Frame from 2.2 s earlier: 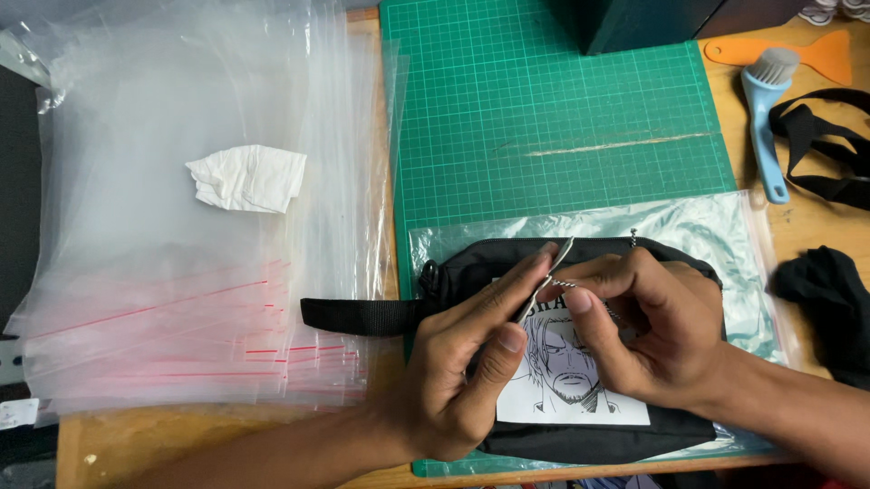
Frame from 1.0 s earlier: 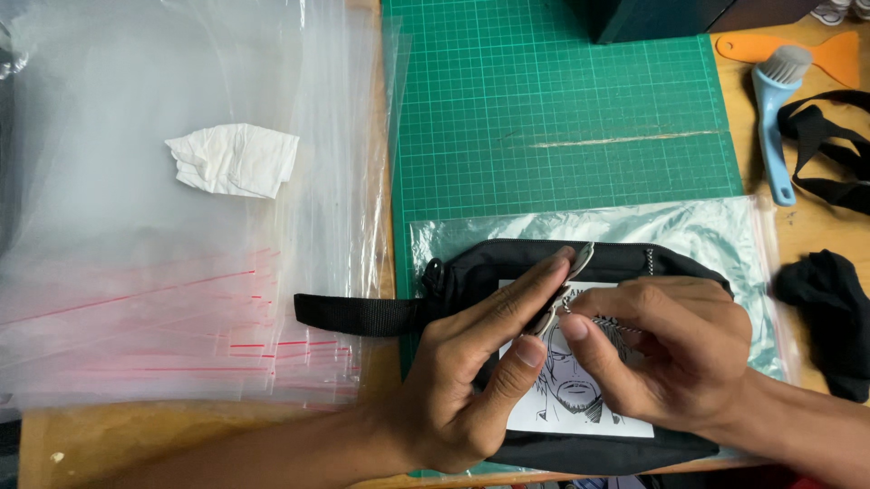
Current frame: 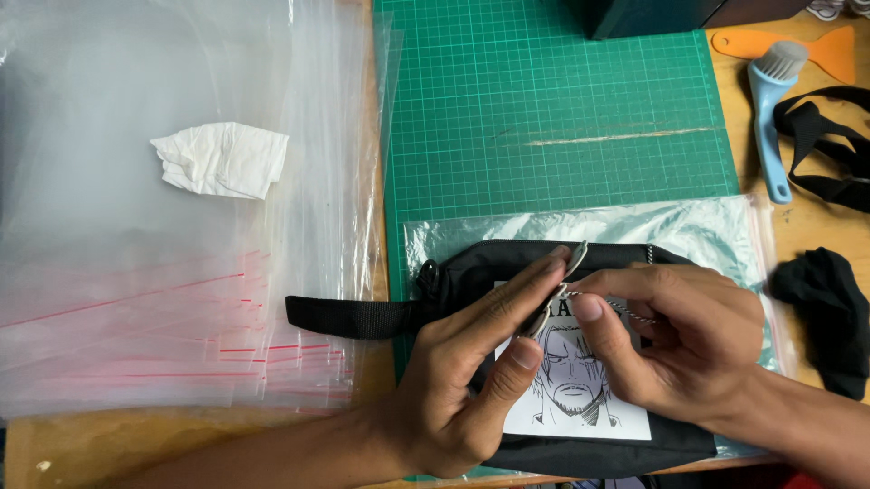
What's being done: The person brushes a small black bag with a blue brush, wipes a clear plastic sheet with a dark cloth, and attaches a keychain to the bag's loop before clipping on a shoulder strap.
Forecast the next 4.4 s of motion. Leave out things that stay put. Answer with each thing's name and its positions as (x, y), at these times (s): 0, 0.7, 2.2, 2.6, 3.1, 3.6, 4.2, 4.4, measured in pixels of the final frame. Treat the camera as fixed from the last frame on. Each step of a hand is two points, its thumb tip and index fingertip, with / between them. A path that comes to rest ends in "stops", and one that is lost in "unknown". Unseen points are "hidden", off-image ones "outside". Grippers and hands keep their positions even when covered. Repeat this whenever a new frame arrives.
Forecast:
skull-and-crossbones keychain with ball chain: (556, 292) (557, 294) (560, 301) (553, 301) (560, 305) (570, 292) (527, 311) (519, 328)
left hand: (532, 348)/(554, 267) (534, 354)/(555, 271) (547, 362)/(559, 276) (546, 359)/(558, 275) (559, 369)/(562, 299) (552, 365)/(547, 340) (517, 336)/(550, 306) (508, 333)/(555, 288)
right hand: (584, 296)/(584, 293) (574, 301)/(581, 303) (577, 304)/(588, 303) (577, 302)/(584, 301) (573, 318)/(570, 267) (600, 308)/(575, 299) (624, 333)/(625, 320) (605, 327)/(603, 314)

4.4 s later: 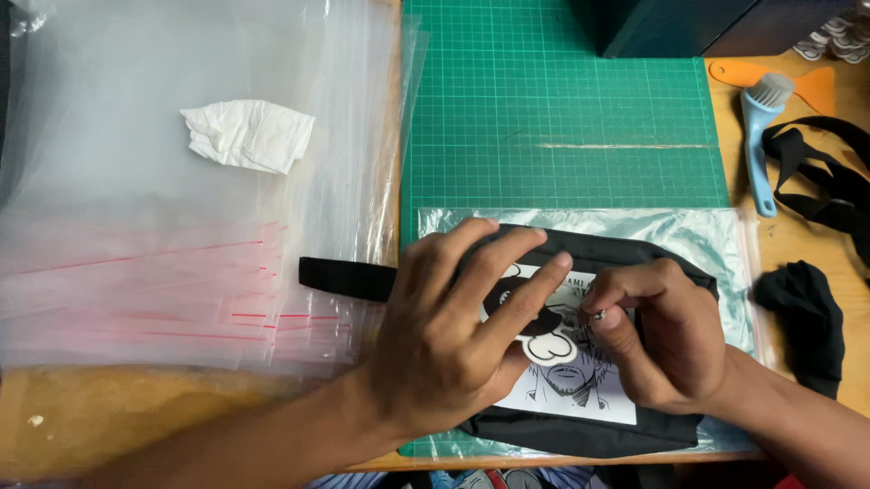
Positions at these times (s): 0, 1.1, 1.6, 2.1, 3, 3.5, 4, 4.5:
skull-and-crossbones keychain with ball chain: (523, 307) (502, 289) (494, 274) (475, 259) (527, 244) stops
left hand: (514, 309)/(563, 264) (509, 280)/(553, 263) (496, 262)/(535, 242) (485, 251)/(516, 239) (543, 306)/(556, 291) (542, 309)/(551, 312) (541, 312)/(550, 312) (528, 295)/(541, 304)
right hand: (603, 312)/(601, 301) (618, 301)/(619, 291) (629, 274)/(637, 265) (609, 266)/(608, 255) (562, 319)/(580, 284) (547, 361)/(584, 309) (565, 355)/(598, 290) (555, 324)/(551, 317)

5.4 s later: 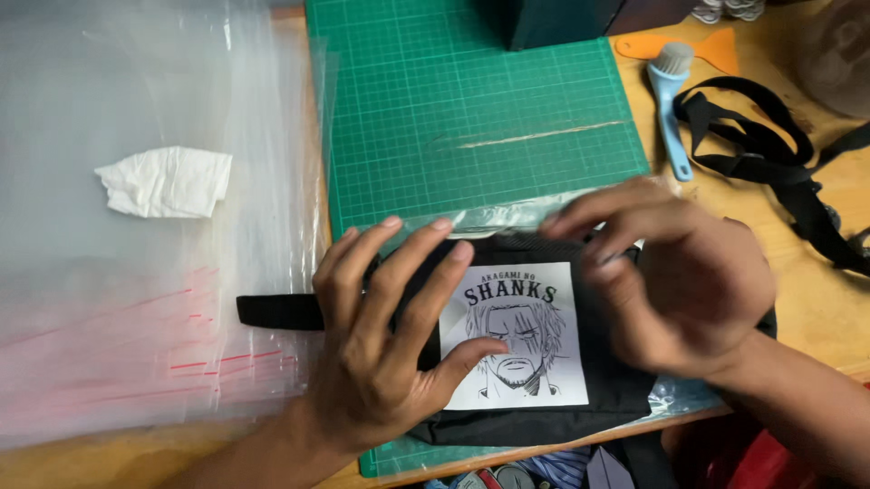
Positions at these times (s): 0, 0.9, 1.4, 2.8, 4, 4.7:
skull-and-crossbones keychain with ball chain: hidden (766, 269) hidden (698, 326) (682, 318) (688, 325)
left hand: (508, 345)/(466, 254) (623, 299)/(611, 246) (598, 268)/(591, 302) (596, 284)/(604, 287) (618, 317)/(582, 293) (621, 311)/(594, 290)
right hand: (597, 251)/(595, 254) (647, 220)/(638, 222) (682, 298)/(662, 294) (651, 298)/(636, 295) (642, 299)/(629, 297) (644, 302)/(638, 302)

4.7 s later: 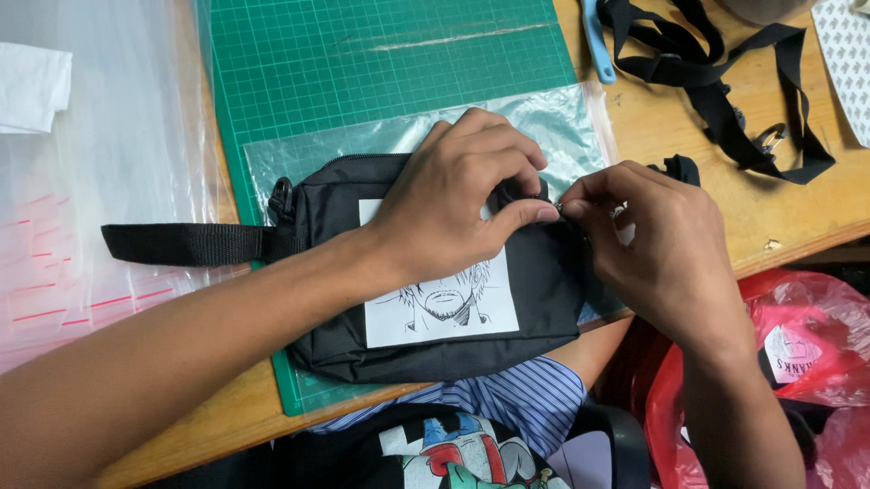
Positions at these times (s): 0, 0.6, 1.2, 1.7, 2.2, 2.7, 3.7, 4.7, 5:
skull-and-crossbones keychain with ball chain: (621, 228) (621, 219) (624, 211) (626, 204) (632, 208) (631, 206) (626, 219) (611, 255) (603, 265)
left hand: (558, 215)/(531, 196) (549, 199)/(557, 189) (555, 191)/(554, 194) (556, 190)/(553, 196) (558, 189)/(552, 191) (545, 193)/(550, 192) (541, 185)/(539, 182) (532, 210)/(591, 189) (560, 213)/(571, 203)
right hand: (580, 210)/(575, 211) (563, 193)/(568, 195) (572, 192)/(568, 194) (567, 192)/(566, 194) (565, 189)/(563, 187) (560, 189)/(562, 192) (555, 207)/(555, 187) (572, 170)/(577, 201) (575, 163)/(588, 194)

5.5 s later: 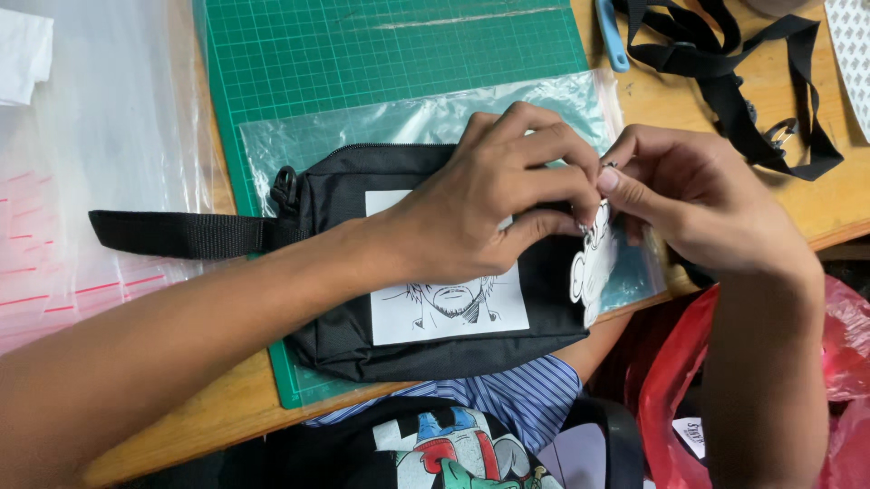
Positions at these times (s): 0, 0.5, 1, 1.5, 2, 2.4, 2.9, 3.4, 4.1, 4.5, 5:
skull-and-crossbones keychain with ball chain: (593, 258) (535, 77) (600, 139) (610, 150) (605, 159) (603, 187) (607, 206) (606, 215) (603, 225) (618, 239) (621, 259)
left hand: (576, 218)/(577, 220) (578, 116)/(559, 167) (568, 172)/(567, 191) (567, 166)/(575, 171) (573, 177)/(569, 190) (568, 177)/(556, 181) (574, 185)/(563, 187) (571, 184)/(569, 185) (572, 184)/(559, 187) (569, 189)/(576, 194) (579, 167)/(544, 207)
right hand: (595, 183)/(603, 199) (560, 186)/(561, 178) (579, 200)/(552, 197) (580, 164)/(576, 173) (572, 182)/(579, 182) (581, 189)/(598, 173) (590, 168)/(614, 163) (591, 173)/(590, 180) (592, 177)/(594, 195) (599, 186)/(600, 197) (596, 202)/(595, 203)

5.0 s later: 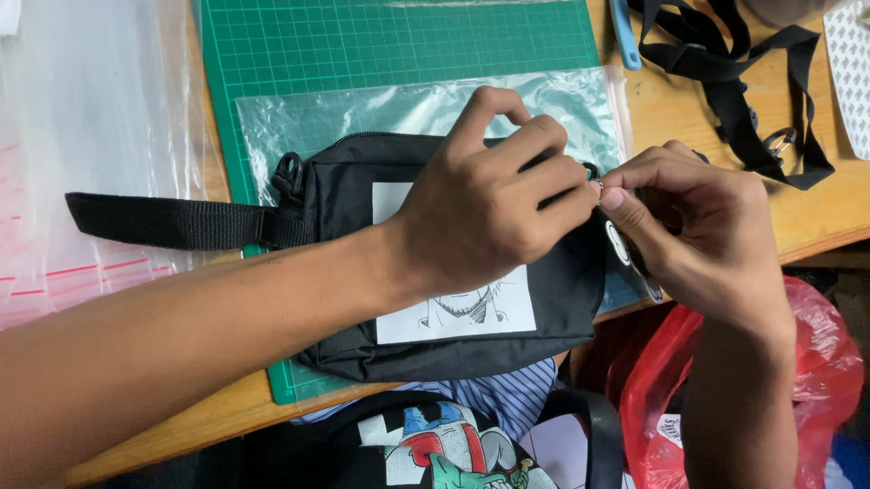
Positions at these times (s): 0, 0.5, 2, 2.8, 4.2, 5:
skull-and-crossbones keychain with ball chain: (628, 253) (633, 249) (544, 229) (535, 220) (584, 199) (584, 199)
small black bag with white printed patch: (451, 255) (451, 255) (482, 255) (470, 253) (471, 255) (440, 254)
black shoulder strap with clips: (719, 68) (719, 68) (719, 68) (719, 68) (759, 80) (740, 95)
left hand: (596, 156)/(557, 197) (551, 172)/(564, 174) (544, 251)/(565, 176) (471, 381)/(492, 265) (645, 208)/(583, 158) (595, 174)/(578, 174)
right hand: (601, 195)/(600, 196) (626, 195)/(621, 196) (570, 225)/(629, 172) (566, 253)/(569, 185) (848, 123)/outside (681, 149)/(662, 146)

